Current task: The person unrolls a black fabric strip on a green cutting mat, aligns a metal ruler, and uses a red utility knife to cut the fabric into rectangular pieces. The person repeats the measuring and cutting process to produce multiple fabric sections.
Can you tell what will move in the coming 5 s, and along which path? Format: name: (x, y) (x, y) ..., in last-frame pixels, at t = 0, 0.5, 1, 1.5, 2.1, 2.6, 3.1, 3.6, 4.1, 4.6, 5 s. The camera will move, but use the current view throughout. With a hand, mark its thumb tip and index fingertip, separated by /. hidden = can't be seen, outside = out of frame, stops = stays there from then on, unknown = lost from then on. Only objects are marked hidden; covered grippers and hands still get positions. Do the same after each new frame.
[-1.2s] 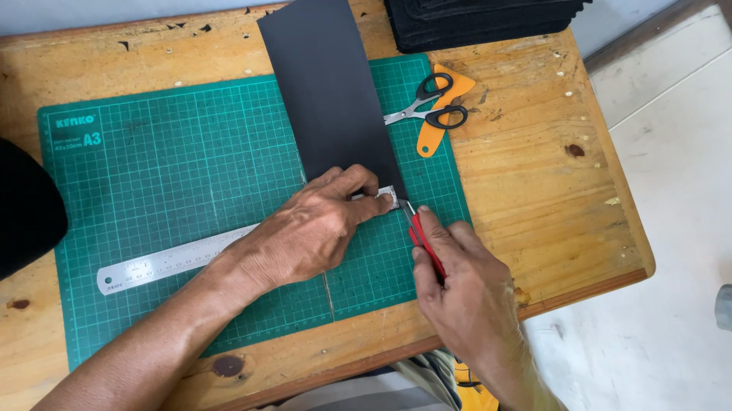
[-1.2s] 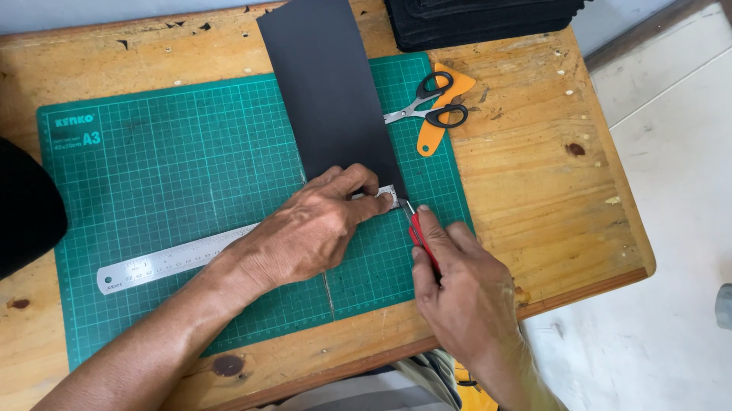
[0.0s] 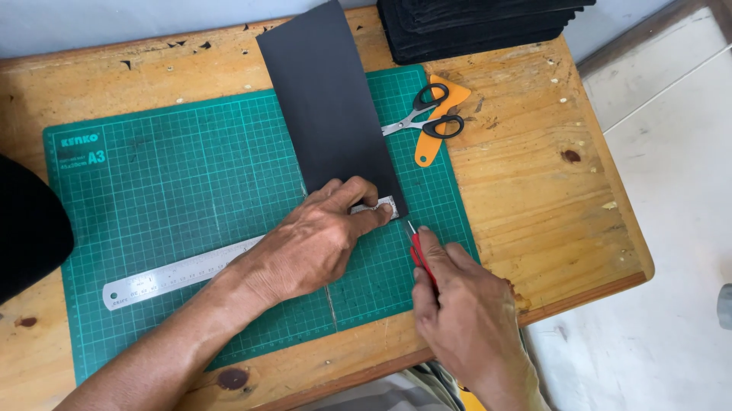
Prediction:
red utility knife: (424, 263) (428, 259) (424, 256) (415, 249) (509, 207) (526, 212) stops
metal ruler: (249, 251) (249, 252) (248, 252) (249, 251) (248, 253) (245, 259) (222, 241) (214, 232) (221, 227) (234, 215) (236, 213)
black rectangular fabric piece: (332, 116) (332, 116) (332, 116) (332, 116) (332, 116) (332, 116) (336, 151) (387, 271) (394, 284) (390, 280) (391, 274)
left hand: (354, 225)/(392, 213) (352, 225)/(391, 213) (352, 226)/(391, 213) (355, 225)/(393, 212) (357, 223)/(369, 192) (360, 224)/(356, 219) (330, 189)/(332, 185) (319, 184)/(333, 165) (329, 180)/(334, 169) (298, 196)/(301, 181) (287, 209)/(302, 184)
right hand: (418, 277)/(421, 232) (416, 263)/(420, 218) (414, 259)/(416, 216) (415, 267)/(416, 221) (499, 212)/(511, 174) (410, 209)/(408, 187) (415, 236)/(393, 204) (464, 327)/(447, 284) (375, 201)/(366, 155) (374, 199)/(360, 147) (380, 185)/(364, 148)

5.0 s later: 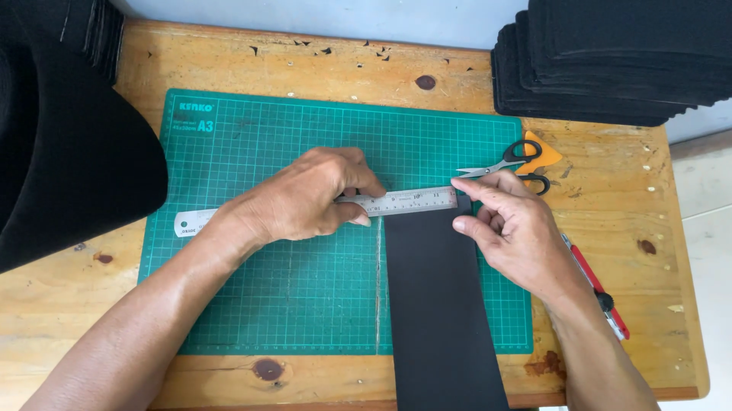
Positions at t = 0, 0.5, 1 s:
right hand: (457, 223)/(451, 184) (459, 221)/(458, 181) (460, 215)/(467, 176)

